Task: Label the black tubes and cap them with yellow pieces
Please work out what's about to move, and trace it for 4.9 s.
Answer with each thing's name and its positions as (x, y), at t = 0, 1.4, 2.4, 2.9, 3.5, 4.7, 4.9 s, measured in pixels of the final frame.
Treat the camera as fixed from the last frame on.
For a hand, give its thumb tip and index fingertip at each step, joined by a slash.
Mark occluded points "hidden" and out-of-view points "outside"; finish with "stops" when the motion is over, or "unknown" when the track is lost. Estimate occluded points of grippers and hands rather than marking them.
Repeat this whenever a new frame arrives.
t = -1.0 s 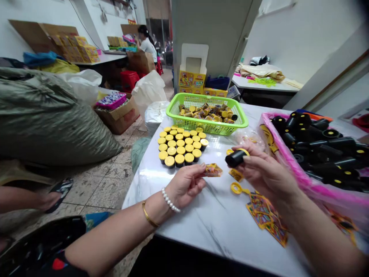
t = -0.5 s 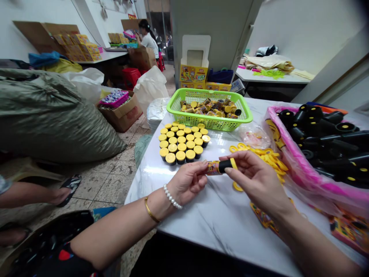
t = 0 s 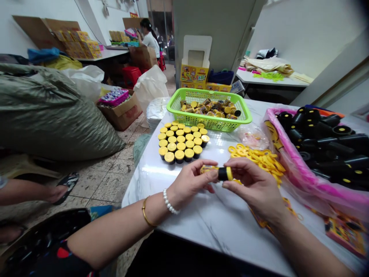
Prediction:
yellow printed label sleeve: hidden hidden hidden (262, 212) (190, 202) (190, 212) (188, 211)
left hand: (219, 171)/(215, 165) (219, 173)/(215, 174) (222, 189)/(219, 192) (222, 186)/(218, 188) (191, 202)/(188, 201) (184, 215)/(183, 212) (183, 214)/(181, 209)
right hand: (224, 181)/(227, 167) (222, 174)/(220, 167) (250, 178)/(249, 177) (263, 203)/(262, 200) (198, 202)/(197, 181) (188, 205)/(192, 218) (188, 204)/(190, 216)

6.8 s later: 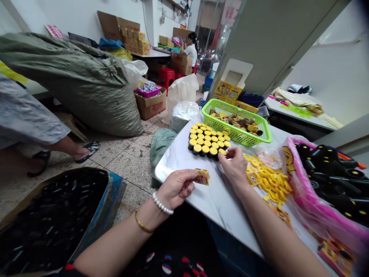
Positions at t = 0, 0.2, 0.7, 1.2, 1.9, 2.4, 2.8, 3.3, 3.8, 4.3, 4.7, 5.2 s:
black tube with yellow cap: (222, 154) (225, 161) (217, 162) (217, 162) (211, 168) (210, 162) (211, 170) (207, 168) (208, 167) (239, 135) hidden hidden
yellow printed label sleeve: (201, 177) (200, 168) (204, 162) (207, 163) (206, 166) (209, 160) (210, 169) (206, 168) (207, 166) (238, 134) hidden hidden
left hand: (199, 173)/(201, 175) (198, 168)/(199, 167) (202, 162)/(202, 161) (204, 162)/(204, 162) (214, 168)/(212, 163) (218, 165)/(217, 158) (218, 173)/(218, 164) (215, 174)/(216, 162) (212, 168)/(211, 162) (214, 175)/(211, 165) (216, 178)/(213, 175) (227, 182)/(223, 181)
right hand: (221, 154)/(225, 150) (229, 157)/(226, 155) (223, 162)/(221, 158) (221, 162)/(223, 160) (219, 173)/(214, 163) (215, 171)/(219, 161) (217, 162)/(214, 168) (213, 165)/(211, 168) (215, 165)/(212, 163) (236, 131)/(243, 130) (260, 182)/(260, 184) (258, 197)/(255, 191)

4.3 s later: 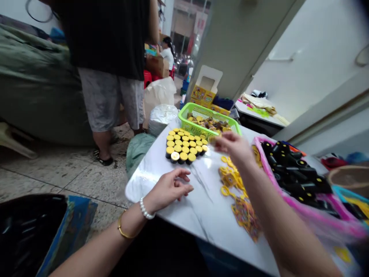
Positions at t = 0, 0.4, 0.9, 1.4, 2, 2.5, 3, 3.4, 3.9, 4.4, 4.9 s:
yellow printed label sleeve: hidden hidden (240, 210) (203, 193) (201, 194) (198, 190) (196, 191) (198, 186) (194, 189) (193, 190) (194, 192)
left hand: (193, 188)/(190, 176) (195, 190)/(193, 186) (207, 194)/(203, 192) (199, 194)/(197, 204) (199, 189)/(195, 199) (192, 189)/(190, 190) (197, 193)/(193, 193) (185, 186)/(182, 187) (193, 194)/(190, 195) (189, 191)/(186, 193) (194, 191)/(191, 192)
right hand: (211, 139)/(218, 137) (237, 187)/(237, 188) (237, 203)/(233, 197) (202, 193)/(203, 202) (204, 189)/(203, 196) (200, 186)/(200, 196) (197, 193)/(197, 200) (200, 186)/(199, 194) (196, 192)/(196, 200) stops

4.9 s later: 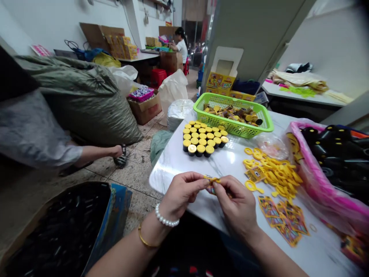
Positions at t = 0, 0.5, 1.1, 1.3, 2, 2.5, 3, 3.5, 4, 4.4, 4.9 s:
black tube with yellow cap: (209, 152) (209, 152) (209, 152) (208, 151) (216, 159) (216, 159) (216, 159) (216, 159) (216, 159) (216, 159) (221, 157)
yellow printed label sleeve: (212, 182) (210, 181) (201, 165) (198, 165) (207, 165) (207, 165) (208, 167) (204, 167) (201, 170) (200, 172) (204, 160)
left hand: (211, 181)/(208, 182) (210, 183)/(206, 184) (201, 166)/(200, 166) (198, 165)/(195, 167) (206, 168)/(204, 170) (205, 167)/(202, 165) (211, 179)/(209, 174) (205, 167)/(201, 168) (200, 170)/(196, 171) (199, 166)/(196, 169) (200, 159)/(199, 163)
right hand: (215, 184)/(213, 191) (214, 183)/(213, 191) (210, 161)/(211, 167) (207, 155)/(212, 149) (208, 167)/(209, 172) (210, 166)/(210, 176) (212, 165)/(210, 172) (207, 170)/(206, 175) (203, 169)/(201, 178) (214, 162)/(216, 154) (226, 156)/(220, 153)

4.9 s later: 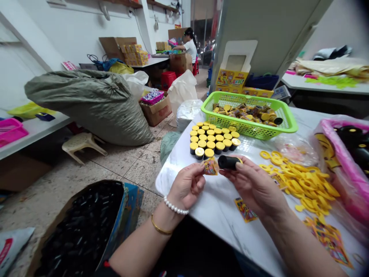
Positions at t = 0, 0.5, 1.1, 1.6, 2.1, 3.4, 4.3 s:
black tube with yellow cap: (229, 163) (226, 167) (221, 171) (214, 168) (211, 169) (216, 172) (208, 169)
left hand: (206, 164)/(205, 168) (207, 165)/(203, 170) (209, 165)/(208, 168) (213, 169)/(210, 163) (215, 175)/(213, 167) (221, 173)/(214, 168) (214, 172)/(211, 165)
right hand: (236, 163)/(229, 159) (227, 166)/(230, 163) (220, 176)/(224, 166) (224, 176)/(221, 165) (220, 180)/(219, 169) (222, 177)/(215, 168) (215, 177)/(213, 166)

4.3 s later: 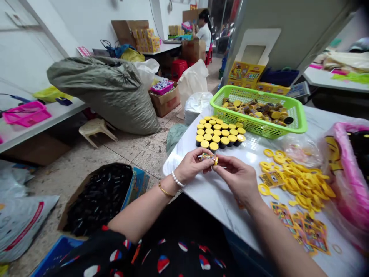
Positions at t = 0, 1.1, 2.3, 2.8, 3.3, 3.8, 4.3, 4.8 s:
black tube with yellow cap: (210, 160) (214, 163) (254, 132) hidden hidden hidden hidden hidden
yellow printed label sleeve: (208, 158) (211, 163) (251, 132) hidden hidden hidden hidden hidden
yellow printed label sleeve: (241, 204) (241, 204) (241, 204) (240, 195) (238, 195) (214, 171) (214, 172) (210, 171)
left hand: (216, 163)/(213, 157) (217, 162)/(217, 164) (217, 165)/(218, 162) (220, 171)/(220, 171) (234, 190)/(230, 183) (205, 168)/(203, 170) (210, 174)/(209, 174) (209, 170)/(208, 173)
right hand: (215, 167)/(215, 157) (221, 169)/(219, 158) (252, 126)/(255, 124) (241, 194)/(236, 191) (243, 192)/(243, 195) (213, 167)/(217, 177) (215, 169)/(214, 177) (211, 172)/(210, 176)

